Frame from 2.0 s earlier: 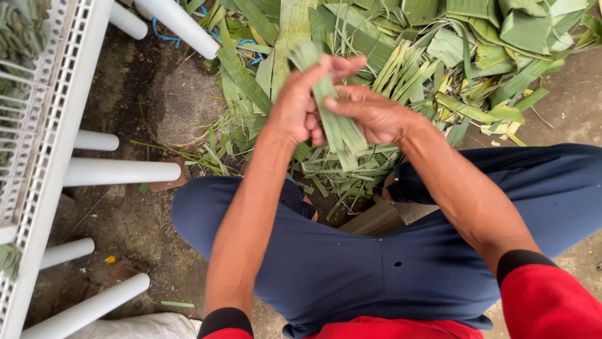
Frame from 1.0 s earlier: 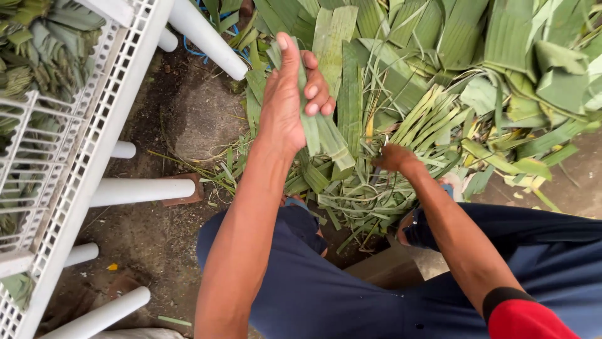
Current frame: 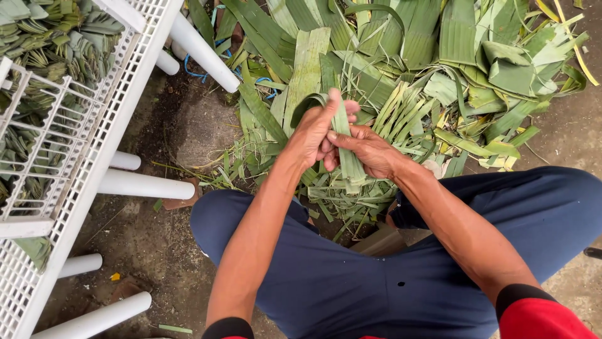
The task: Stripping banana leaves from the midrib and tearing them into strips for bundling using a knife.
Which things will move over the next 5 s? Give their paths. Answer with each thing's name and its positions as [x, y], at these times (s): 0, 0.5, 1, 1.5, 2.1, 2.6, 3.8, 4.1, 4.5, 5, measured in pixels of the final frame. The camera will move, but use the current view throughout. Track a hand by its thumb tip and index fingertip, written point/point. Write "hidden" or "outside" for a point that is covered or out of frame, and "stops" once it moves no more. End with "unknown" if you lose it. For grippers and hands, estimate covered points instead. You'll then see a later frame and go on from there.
bundle of long banana leaf strips: [339, 121] [360, 102] [316, 110] [274, 59] [249, 31] [285, 55] [273, 51] [271, 53] [275, 59] [274, 58]
black-handled knife: hidden hidden hidden [368, 150] [370, 132] [380, 72] [370, 49] [352, 74] [352, 63] [368, 53]
left hand: [335, 93]/[352, 104] [297, 115]/[329, 118] [305, 83]/[323, 86] [254, 30]/[276, 36] [256, 33]/[256, 8] [274, 45]/[275, 28] [299, 53]/[294, 32] [290, 52]/[286, 34] [295, 55]/[293, 38] [295, 53]/[290, 37]
right hand: [329, 137]/[325, 144] [352, 89]/[345, 93] [340, 113]/[315, 141] [359, 158]/[371, 168] [371, 137]/[374, 147] [371, 89]/[359, 87] [374, 52]/[344, 54] [354, 79]/[342, 82] [352, 80]/[337, 81] [324, 72]/[342, 58]

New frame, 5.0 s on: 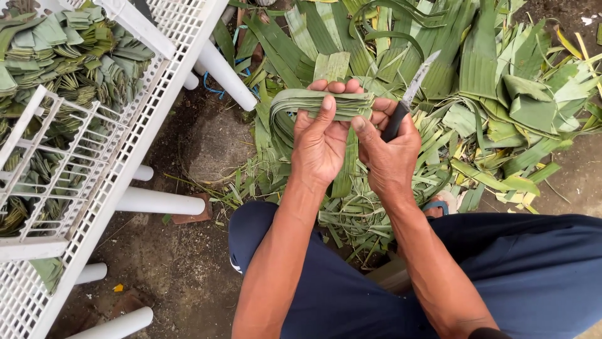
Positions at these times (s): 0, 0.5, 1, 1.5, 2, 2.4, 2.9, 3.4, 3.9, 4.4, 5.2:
bundle of long banana leaf strips: [309, 101] [305, 101] [309, 100] [311, 102] [311, 102] [312, 98] [320, 97] [313, 102] [316, 104] stops
black-handled knife: [404, 104] [397, 100] [397, 100] [396, 105] [385, 128] [403, 108] [409, 108] [370, 119] [383, 134] [369, 123] [385, 126]
left hand: [330, 98]/[326, 81] [334, 100]/[327, 81] [337, 102]/[330, 82] [330, 102]/[327, 83] [329, 103]/[327, 83] [348, 111]/[341, 84] [354, 114]/[346, 84] [335, 105]/[334, 86] [336, 106]/[338, 88] stops
right hand: [358, 119]/[377, 104] [357, 113]/[368, 105] [363, 118]/[369, 109] [387, 115]/[377, 107] [387, 137]/[369, 127] [381, 114]/[377, 116] [383, 115]/[381, 117] [371, 129]/[358, 130] [386, 140]/[369, 134] [367, 137]/[356, 135] [394, 134]/[369, 140]

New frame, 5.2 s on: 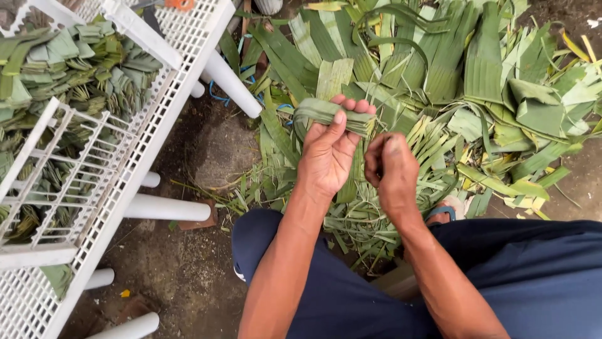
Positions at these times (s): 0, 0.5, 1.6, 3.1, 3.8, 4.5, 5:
bundle of long banana leaf strips: [324, 112] [327, 104] [341, 125] [388, 157] [377, 147] [410, 134] [396, 125]
black-handled knife: [388, 134] [408, 129] [396, 158] [412, 159] [415, 168] [409, 168] [400, 154]
left hand: [344, 115]/[345, 97] [367, 130]/[364, 102] [302, 113]/[341, 97] [390, 187]/[395, 190] [377, 156]/[386, 167] [393, 169]/[398, 182] [385, 156]/[388, 167]
right hand: [398, 141]/[372, 148] [390, 136]/[386, 152] [378, 160]/[372, 172] [380, 164]/[398, 160] [400, 166]/[399, 177] [416, 163]/[392, 155] [396, 152]/[392, 153]

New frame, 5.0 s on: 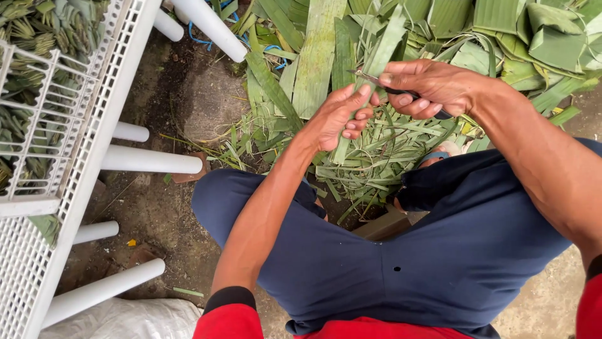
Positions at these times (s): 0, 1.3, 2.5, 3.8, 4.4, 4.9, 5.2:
bundle of long banana leaf strips: [384, 52] [388, 49] [393, 48] [389, 60] [389, 56] [387, 58] [404, 49]
black-handled knife: [388, 88] [389, 83] [381, 82] [388, 90] [387, 89] [377, 87] [369, 91]
left hand: [370, 89]/[375, 103] [368, 93]/[385, 99] [368, 92]/[382, 101] [372, 101]/[382, 107] [372, 99]/[381, 106] [368, 98]/[378, 104] [342, 70]/[377, 95]
right hand: [384, 84]/[379, 87] [390, 80]/[402, 93] [386, 85]/[404, 104] [393, 91]/[402, 101] [392, 91]/[394, 103] [383, 93]/[397, 111] [384, 101]/[367, 83]

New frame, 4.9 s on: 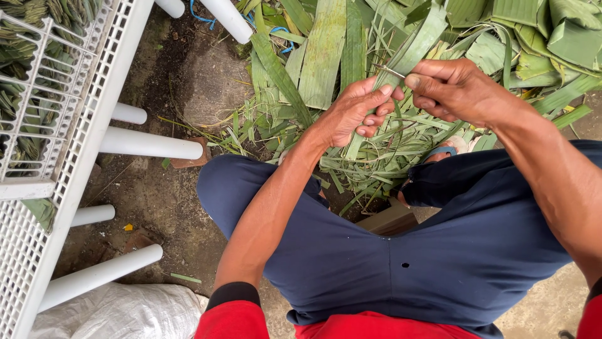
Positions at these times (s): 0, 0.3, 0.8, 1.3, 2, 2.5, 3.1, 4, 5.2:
bundle of long banana leaf strips: [416, 45] [437, 37] [443, 114] [435, 136] [366, 158] [341, 173] [387, 144] [449, 110] [472, 62]
black-handled knife: [403, 77] [392, 81] [383, 77] [399, 89] [398, 98] [400, 107] [430, 68] [490, 16] outside
stack of short banana leaf pieces: hidden hidden hidden hidden hidden hidden hidden [311, 70] outside
left hand: [392, 88]/[400, 96] [370, 56]/[402, 86] [388, 94]/[371, 97] [382, 100]/[363, 101] [380, 116]/[365, 135] [379, 128]/[365, 133] [358, 83]/[352, 71] [298, 36]/[313, 35] outside
right hand: [408, 83]/[422, 104] [407, 93]/[391, 72] [438, 71]/[392, 72] [403, 101]/[396, 66] [436, 116]/[411, 100] [409, 117]/[404, 121] [431, 69]/[432, 73] [447, 29]/[471, 30] outside/[504, 2]

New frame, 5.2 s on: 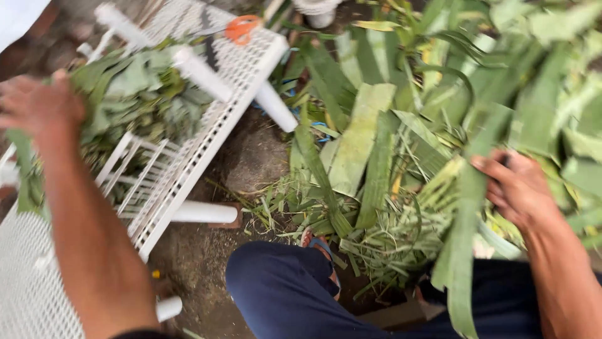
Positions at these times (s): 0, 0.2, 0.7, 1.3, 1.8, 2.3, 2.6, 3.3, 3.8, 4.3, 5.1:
bundle of long banana leaf strips: [468, 207] [453, 221] [405, 243] [388, 205] [397, 221] [416, 179] [418, 180] [417, 192] [369, 193] [433, 175] [388, 164]
black-handled knife: [504, 160] [486, 161] [428, 188] [442, 182] [439, 192] [432, 187] [447, 187] [429, 188] [458, 196] [493, 178] [440, 216]
stack of short banana leaf pieces: [83, 87] [94, 79] [94, 79] [94, 79] hidden hidden hidden hidden hidden hidden hidden
right hand: [473, 161]/[493, 169] [454, 168]/[467, 174] [403, 193]/[408, 192] [422, 181]/[420, 173] [420, 190]/[425, 162] [442, 195]/[433, 200] [448, 200]/[436, 201] [437, 195]/[430, 204] [440, 194]/[436, 206] [467, 182]/[463, 184] [421, 211]/[417, 216]

